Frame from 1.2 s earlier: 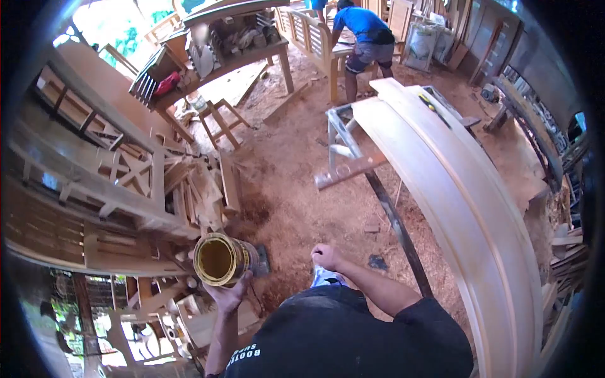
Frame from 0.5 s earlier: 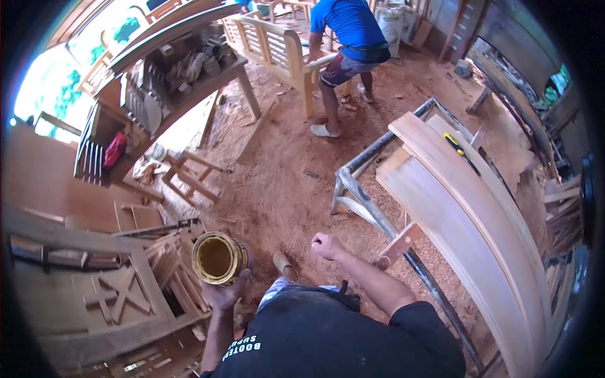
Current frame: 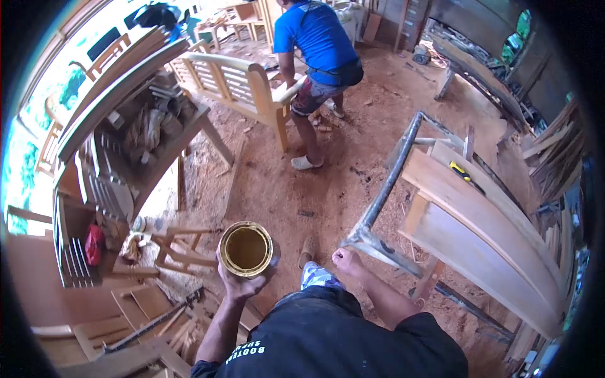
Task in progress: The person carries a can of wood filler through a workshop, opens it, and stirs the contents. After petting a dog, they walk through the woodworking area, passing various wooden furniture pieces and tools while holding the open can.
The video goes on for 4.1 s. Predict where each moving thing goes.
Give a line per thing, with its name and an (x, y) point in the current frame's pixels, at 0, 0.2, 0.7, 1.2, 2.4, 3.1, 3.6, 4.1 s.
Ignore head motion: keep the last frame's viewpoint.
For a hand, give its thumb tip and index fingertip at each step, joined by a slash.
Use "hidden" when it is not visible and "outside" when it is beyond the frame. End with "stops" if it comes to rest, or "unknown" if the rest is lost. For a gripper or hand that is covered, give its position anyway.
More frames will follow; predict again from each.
open yellow-rimmed metal can: (247, 249) (253, 185) (301, 91) (346, 53) (386, 15) (348, 0) outside outside
left hand: (268, 269)/(238, 242) (271, 209)/(249, 180) (310, 108)/(299, 87) (347, 63)/(347, 51) (392, 19)/(380, 11) (354, 4)/outside outside outside
right hand: (334, 257)/(335, 256) (324, 224)/(325, 224) (330, 188)/(331, 189) (347, 146)/(353, 151) (411, 81)/(412, 83) (390, 64)/(391, 65) (360, 35)/(361, 33) (324, 32)/(325, 32)

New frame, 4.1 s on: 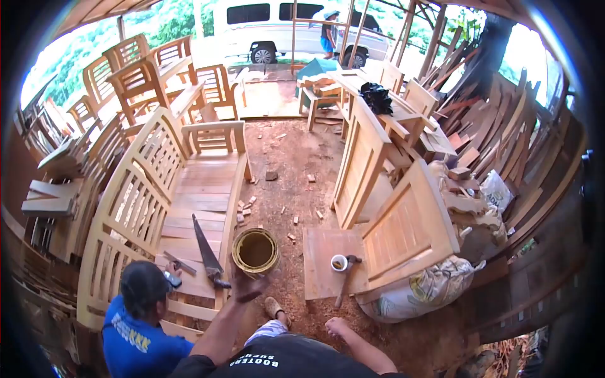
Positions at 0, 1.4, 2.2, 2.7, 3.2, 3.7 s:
open yellow-rimmed metal can: (255, 251) (256, 97) (257, 68) (242, 63) (224, 65) (198, 71)
left hand: (277, 273)/(250, 246) (266, 103)/(253, 96) (263, 72)/(252, 66) (250, 64)/(238, 63) (231, 65)/(220, 65) (204, 70)/(195, 71)
right hand: (327, 325)/(326, 328) (315, 172)/(313, 174) (305, 133)/(305, 134) (302, 112)/(302, 113) (265, 89)/(265, 90) (238, 88)/(239, 90)

